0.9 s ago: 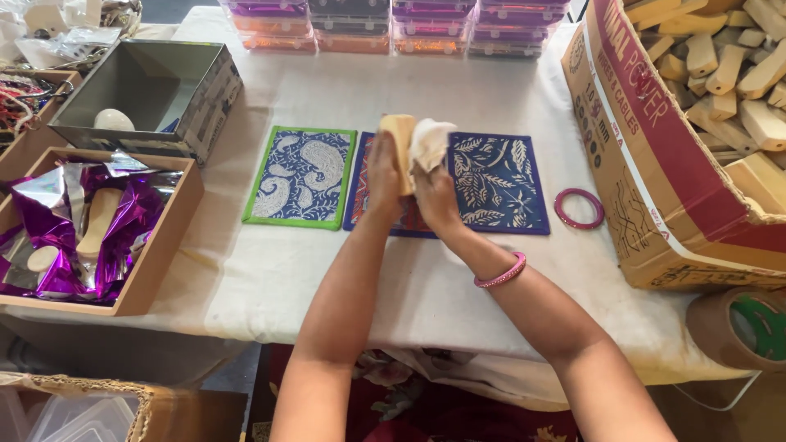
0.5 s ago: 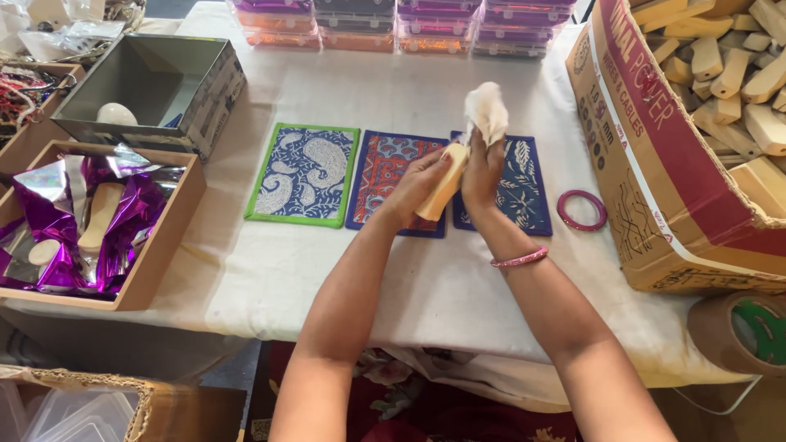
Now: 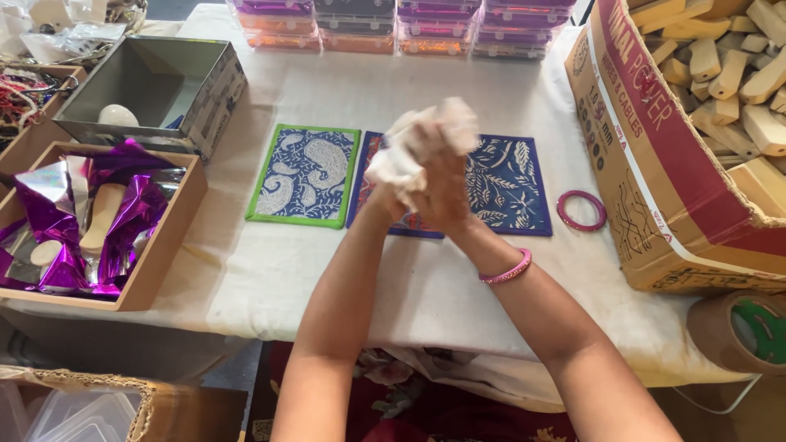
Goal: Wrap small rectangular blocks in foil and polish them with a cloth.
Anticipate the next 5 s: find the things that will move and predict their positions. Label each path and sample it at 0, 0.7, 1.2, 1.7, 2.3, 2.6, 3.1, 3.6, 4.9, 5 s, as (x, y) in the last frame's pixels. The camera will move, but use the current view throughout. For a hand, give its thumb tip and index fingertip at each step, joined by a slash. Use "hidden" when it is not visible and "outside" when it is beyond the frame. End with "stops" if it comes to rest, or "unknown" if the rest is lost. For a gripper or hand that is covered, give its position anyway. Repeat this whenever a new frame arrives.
light wooden block: (425, 163) (396, 137) (443, 164) (446, 163) (450, 162) (427, 165) (429, 173) hidden (439, 172) (441, 173)
white polishing cloth: (420, 141) (431, 135) (410, 155) (426, 146) (428, 147) (444, 143) (433, 146) (401, 138) (463, 120) (426, 132)
left hand: (429, 150)/(438, 143) (391, 135)/(371, 112) (422, 174)/(404, 128) (423, 179)/(395, 115) (419, 177)/(393, 112) (433, 186)/(399, 113) (433, 181)/(409, 111) (407, 145)/(415, 133) (438, 157)/(452, 144) (423, 150)/(438, 138)
right hand: (406, 181)/(410, 142) (416, 168)/(426, 139) (414, 171)/(413, 133) (415, 164)/(432, 134) (415, 169)/(423, 136) (442, 156)/(456, 138) (429, 163)/(439, 139) (401, 170)/(409, 135) (463, 136)/(478, 113) (421, 152)/(440, 120)

